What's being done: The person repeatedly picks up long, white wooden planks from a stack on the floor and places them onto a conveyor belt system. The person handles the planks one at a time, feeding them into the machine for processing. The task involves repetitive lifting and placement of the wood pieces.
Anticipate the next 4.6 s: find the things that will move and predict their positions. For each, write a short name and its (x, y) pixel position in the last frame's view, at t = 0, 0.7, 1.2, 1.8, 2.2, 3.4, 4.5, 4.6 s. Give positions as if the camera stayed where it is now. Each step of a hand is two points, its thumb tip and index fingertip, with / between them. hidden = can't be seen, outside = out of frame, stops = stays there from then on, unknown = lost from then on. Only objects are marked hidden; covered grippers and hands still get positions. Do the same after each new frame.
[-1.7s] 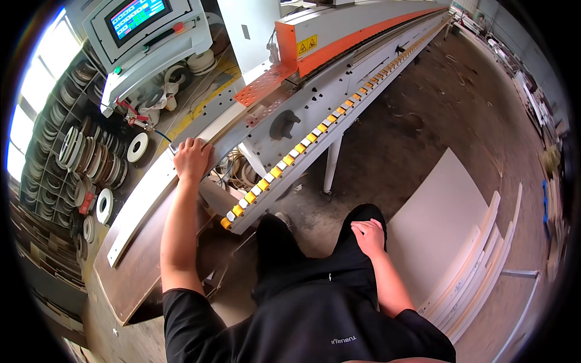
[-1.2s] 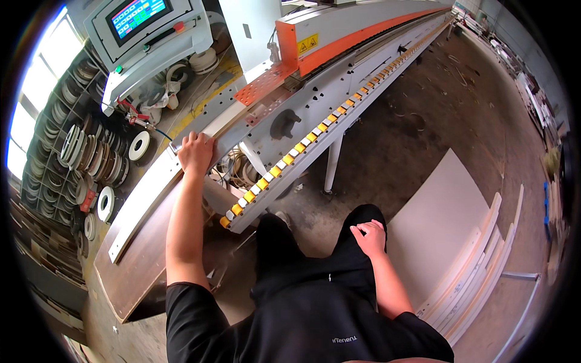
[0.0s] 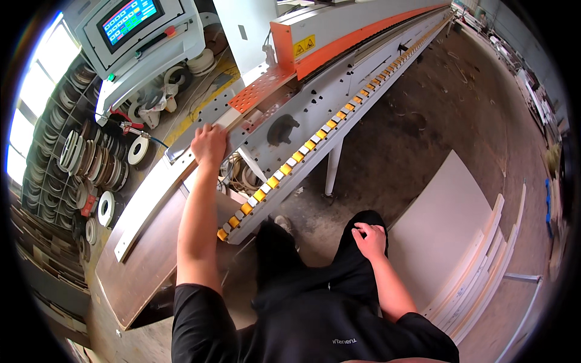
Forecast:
long white wooden plank: (184, 163) (204, 141) (215, 133) (225, 115) (246, 100) hidden hidden hidden
long white wooden plank: (456, 274) (456, 274) (456, 274) (456, 274) (446, 291) (450, 267) (454, 238) (435, 236)
left hand: (224, 132)/(219, 132) (165, 192)/(162, 189) (171, 184)/(170, 183) (197, 153)/(194, 147) (197, 152)/(194, 148) (198, 153)/(197, 152) (290, 192)/(296, 180) (335, 227)/(349, 217)
right hand: (354, 231)/(356, 226) (358, 229)/(360, 225) (355, 228)/(357, 225) (382, 228)/(382, 228) (426, 287)/(437, 292) (434, 270)/(435, 279) (460, 265)/(459, 253) (447, 259)/(444, 247)

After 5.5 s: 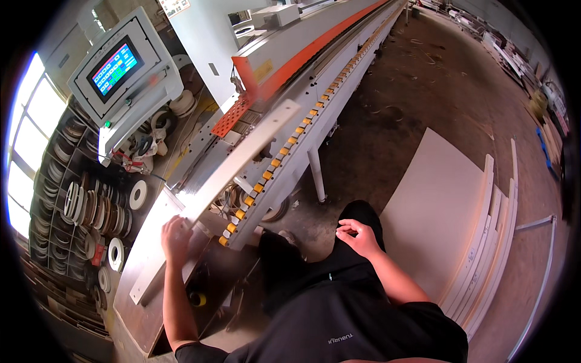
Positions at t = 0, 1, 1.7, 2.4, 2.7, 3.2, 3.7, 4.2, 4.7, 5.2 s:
long white wooden plank: (197, 205) (170, 205) (171, 202) (176, 195) (180, 190) (188, 180) (201, 165) (204, 159) (213, 149) (232, 124)
left hand: (189, 234)/(182, 220) (197, 179)/(195, 176) (196, 178)/(192, 176) (194, 178)/(191, 176) (203, 168)/(201, 166) (217, 149)/(215, 146) (174, 215)/(170, 211) (172, 214)/(171, 213) (196, 184)/(195, 183) (207, 176)/(205, 175)
right hand: (338, 234)/(339, 223) (345, 237)/(347, 230) (342, 232)/(344, 226) (347, 226)/(349, 230) (345, 225)/(346, 228) (350, 223)/(351, 226) stops

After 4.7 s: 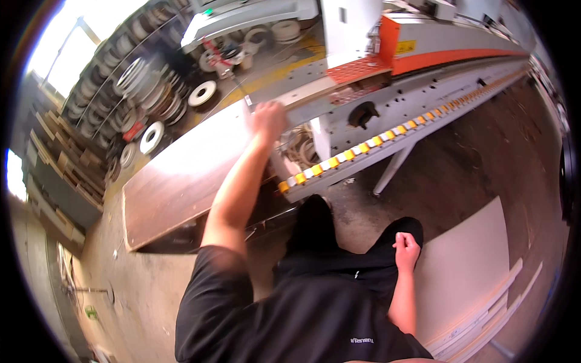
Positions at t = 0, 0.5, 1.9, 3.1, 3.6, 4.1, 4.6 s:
long white wooden plank: (313, 89) (346, 76) hidden hidden hidden hidden hidden
long white wooden plank: (488, 299) (488, 299) (470, 319) (481, 291) (475, 263) (458, 252) (410, 235)
left hand: (276, 113)/(275, 112) (293, 112)/(290, 109) (279, 105)/(278, 103) (285, 110)/(284, 109) (332, 159)/(338, 149) (320, 246)/(343, 228) (275, 218)/(292, 196)
right hand: (398, 233)/(397, 236) (398, 234)/(397, 236) (420, 333)/(425, 342) (448, 303)/(443, 307) (420, 249)/(414, 248) (408, 241)/(401, 238) (440, 228)/(434, 226)

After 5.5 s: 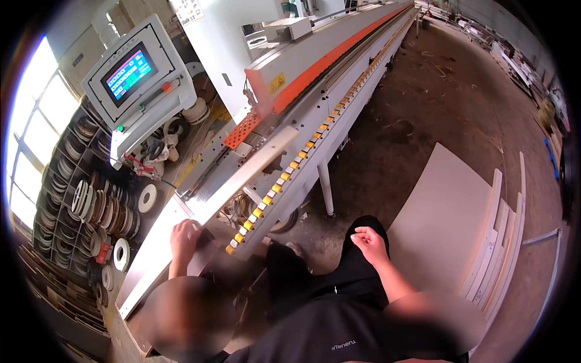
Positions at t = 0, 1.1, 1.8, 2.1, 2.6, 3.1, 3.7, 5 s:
long white wooden plank: (193, 216) (178, 211) (185, 203) (192, 196) (199, 192) (203, 189) (216, 171) (237, 139)
left hand: (198, 233)/(194, 223) (211, 182)/(210, 177) (232, 156)/(231, 152) (227, 163)/(224, 158) (174, 234)/(170, 230) (163, 252)/(159, 250) (185, 216)/(182, 217) (215, 170)/(213, 171)

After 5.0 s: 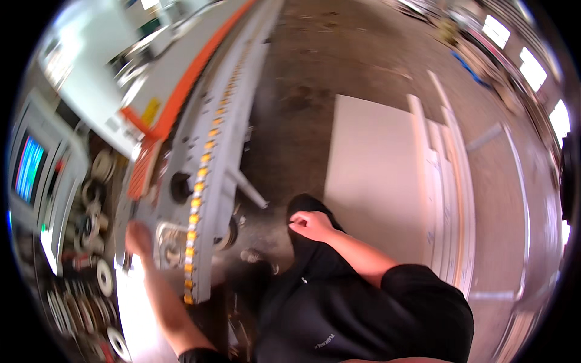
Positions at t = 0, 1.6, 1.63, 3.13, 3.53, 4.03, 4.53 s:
long white wooden plank: (427, 181) (402, 201) (399, 203) (349, 189) (352, 196) (264, 254) (196, 316)
left hand: (137, 224)/(137, 225) (140, 222)/(140, 224) (139, 223)/(139, 224) (230, 247)/(222, 230) (260, 300)/(254, 269) (200, 331)/(188, 306) (235, 282)/(217, 261)
right hand: (292, 225)/(295, 221) (382, 238)/(397, 229) (379, 241)/(394, 232) (311, 220)/(309, 223) (294, 225)/(289, 230) (317, 174)/(315, 176) (252, 232)/(247, 231)

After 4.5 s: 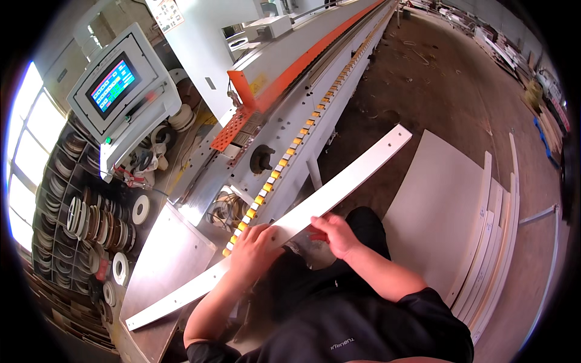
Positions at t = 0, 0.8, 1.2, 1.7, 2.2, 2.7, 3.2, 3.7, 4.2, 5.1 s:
long white wooden plank: (277, 233) (169, 222) (167, 224) (173, 218) (180, 209) (186, 205) (183, 213) (190, 205) (199, 187) (221, 154)
left hand: (279, 255)/(272, 230) (195, 216)/(192, 208) (199, 192)/(199, 189) (207, 179)/(207, 176) (222, 157)/(219, 153) (180, 227)/(176, 221) (147, 295)/(142, 294) (155, 275)/(152, 275) (168, 245)/(166, 248) (201, 195)/(199, 190)
right hand: (314, 217)/(309, 216) (348, 230)/(352, 225) (349, 231)/(352, 228) (345, 230)/(348, 227) (350, 227)/(353, 225) (350, 227)/(353, 225) (347, 228)/(351, 226) stops

